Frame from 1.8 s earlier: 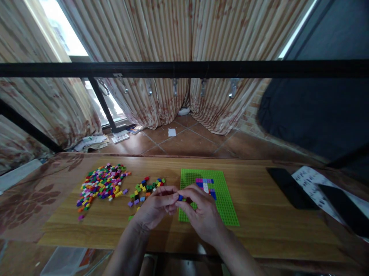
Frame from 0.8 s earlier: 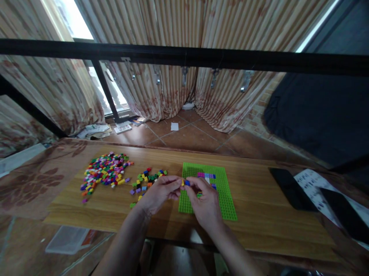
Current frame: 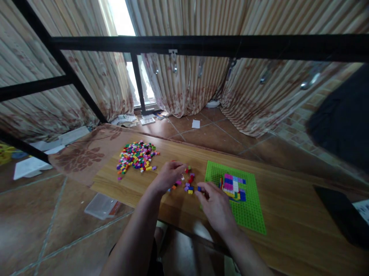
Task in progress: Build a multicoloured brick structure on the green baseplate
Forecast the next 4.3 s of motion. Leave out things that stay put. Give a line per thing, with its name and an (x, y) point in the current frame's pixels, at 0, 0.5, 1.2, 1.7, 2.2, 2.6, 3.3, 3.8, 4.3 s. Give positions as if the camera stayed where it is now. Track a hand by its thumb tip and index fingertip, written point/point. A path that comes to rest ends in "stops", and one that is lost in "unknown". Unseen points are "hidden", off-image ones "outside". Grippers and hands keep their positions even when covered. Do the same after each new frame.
blue brick: (199, 189) (188, 185) (191, 186) stops
yellow brick: (190, 192) (190, 192) (189, 191) (206, 177) (208, 180) (207, 181) (248, 185) (242, 190) (241, 188)
small yellow brick: hidden hidden hidden (198, 175) (205, 178) (206, 179) hidden hidden hidden
left hand: (191, 168)/(190, 175) (182, 165)/(183, 168) (184, 166)/(185, 168) (203, 178)/(201, 176) (210, 182)/(209, 181) (211, 184)/(210, 183) (218, 183)/(216, 181) (224, 182)/(221, 176) (231, 184)/(228, 177)
right hand: (199, 191)/(196, 189) (193, 195)/(188, 186) (190, 193)/(186, 194) (208, 180)/(204, 172) (208, 182)/(204, 177) (208, 185)/(204, 181) (247, 189)/(245, 185) (243, 192)/(241, 188) (243, 191)/(241, 185)

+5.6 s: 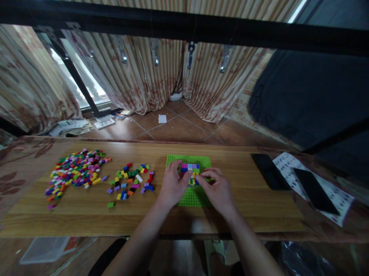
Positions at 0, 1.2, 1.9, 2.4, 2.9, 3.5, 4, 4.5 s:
yellow brick: (195, 176) (200, 175) (200, 175) (202, 175) (204, 173) (199, 175) (196, 175) (196, 177)
left hand: (189, 171)/(185, 162) (193, 173)/(185, 162) (192, 172)/(187, 162) (188, 170)/(185, 162) (194, 177)/(187, 161) (194, 178)/(187, 162) (191, 179)/(188, 162) (190, 179)/(187, 162)
right hand: (198, 176)/(199, 178) (202, 176)/(201, 179) (202, 176)/(201, 179) (203, 174)/(202, 178) (204, 173)/(206, 177) (202, 174)/(201, 175) (199, 176)/(196, 176) (205, 171)/(205, 169)

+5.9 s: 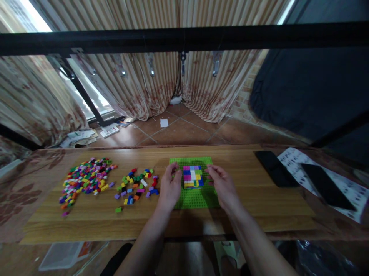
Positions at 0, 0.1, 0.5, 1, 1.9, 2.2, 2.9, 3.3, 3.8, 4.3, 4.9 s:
blue brick: (155, 192) (155, 192) (155, 192) (155, 192) (155, 192) (157, 194) (159, 194) (159, 192) (160, 192) (156, 190) (191, 181)
left hand: (179, 171)/(179, 165) (180, 171)/(180, 166) (186, 173)/(185, 169) (180, 171)/(183, 170) (126, 169)/(127, 164) (128, 170)/(130, 165) (136, 169)/(137, 164) (132, 169)/(132, 164) (128, 169)/(130, 165) (133, 168)/(135, 164) (154, 169)/(154, 166)
right hand: (208, 167)/(207, 167) (206, 167)/(205, 167) (199, 170)/(199, 168) (206, 167)/(207, 163) (160, 198)/(155, 191) (158, 198)/(155, 193) (160, 197)/(158, 195) (160, 195)/(157, 194) (160, 195)/(157, 191) (155, 195)/(153, 190) (190, 186)/(189, 179)

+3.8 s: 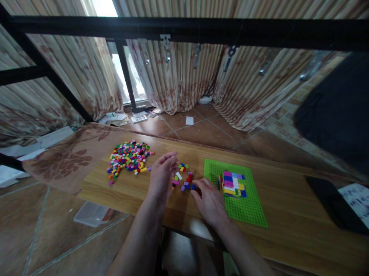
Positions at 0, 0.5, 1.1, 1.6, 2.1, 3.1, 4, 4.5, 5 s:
blue brick: (193, 187) (196, 185) (242, 187) (249, 187) (246, 186) stops
left hand: (179, 157)/(176, 154) (183, 158)/(180, 154) (201, 164)/(199, 161) (229, 178)/(224, 175) (230, 179)/(225, 175) (227, 179)/(224, 176) (226, 179)/(224, 176) (227, 177)/(225, 177) (228, 181)/(224, 177)
right hand: (194, 190)/(191, 185) (195, 189)/(193, 184) (243, 193)/(240, 184) (251, 190)/(245, 183) (250, 188)/(245, 181) (251, 181)/(245, 186) (247, 182)/(242, 187) (248, 178)/(244, 175) (243, 180)/(239, 176)

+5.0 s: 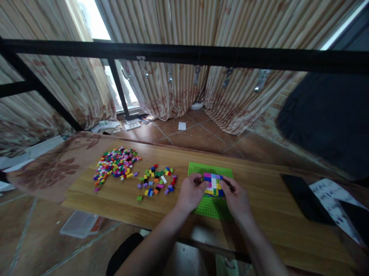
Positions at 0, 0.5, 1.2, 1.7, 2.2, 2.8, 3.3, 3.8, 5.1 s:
left hand: (208, 183)/(206, 179) (198, 179)/(202, 178) (196, 187)/(202, 188) (200, 237)/(206, 236) outside/(189, 268) outside outside outside/(176, 274) (220, 262)/(219, 255)
right hand: (221, 181)/(220, 177) (226, 177)/(226, 173) (237, 186)/(231, 179) unknown

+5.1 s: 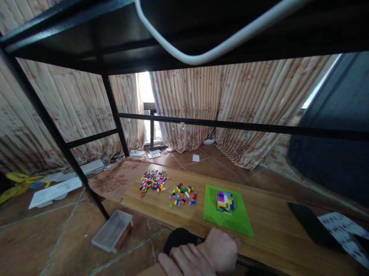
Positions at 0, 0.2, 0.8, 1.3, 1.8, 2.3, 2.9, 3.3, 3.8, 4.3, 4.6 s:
small pink-purple brick: hidden hidden hidden hidden (214, 196) (225, 207) (228, 208) (238, 207) (234, 204) stops
left hand: (235, 256)/(235, 253) (209, 216)/(212, 218) (166, 191)/(169, 190) (178, 186)/(180, 187) (215, 198)/(215, 198) (225, 206)/(223, 204) (229, 208)/(228, 205) (227, 207)/(228, 205) (219, 204)/(219, 200) (220, 204)/(221, 201) (220, 204)/(221, 202)
right hand: (168, 263)/(162, 257) (190, 259)/(178, 249) (201, 224)/(198, 230) (203, 219)/(199, 222) (224, 207)/(220, 206) (225, 211)/(222, 203) (229, 211)/(226, 209) (238, 208)/(236, 208) (236, 206)/(233, 204) stops

